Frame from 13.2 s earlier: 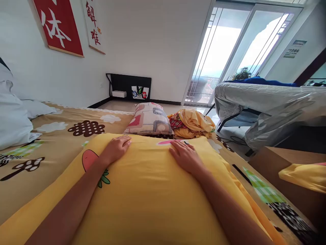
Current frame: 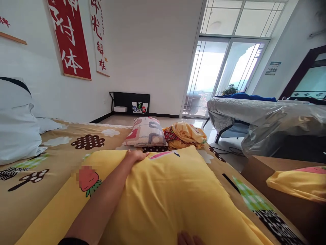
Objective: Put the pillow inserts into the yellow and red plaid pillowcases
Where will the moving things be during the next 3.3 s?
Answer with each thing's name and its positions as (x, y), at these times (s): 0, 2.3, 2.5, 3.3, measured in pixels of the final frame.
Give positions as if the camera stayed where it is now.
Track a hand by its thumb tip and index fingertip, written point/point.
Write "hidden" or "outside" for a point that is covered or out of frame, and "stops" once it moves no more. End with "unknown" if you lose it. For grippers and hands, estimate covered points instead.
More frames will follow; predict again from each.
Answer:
yellow pillow with carrot print: (155, 197) hidden (145, 187) (146, 176)

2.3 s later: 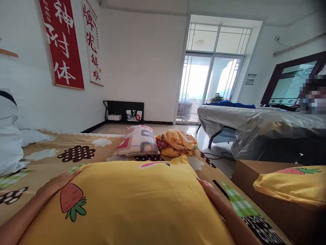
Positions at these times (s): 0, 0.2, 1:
yellow pillow with carrot print: hidden (136, 199) (136, 186)

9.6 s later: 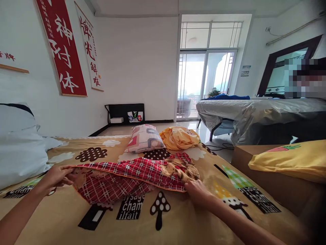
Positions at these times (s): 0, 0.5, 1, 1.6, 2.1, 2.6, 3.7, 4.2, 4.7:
red plaid pillowcase with dog print: (130, 177) (160, 126) (162, 167) (157, 138) (158, 169) (160, 205) stops
left hand: (74, 173)/(74, 176) (56, 97)/(54, 99) (84, 121)/(84, 124) (72, 145)/(72, 147) unknown

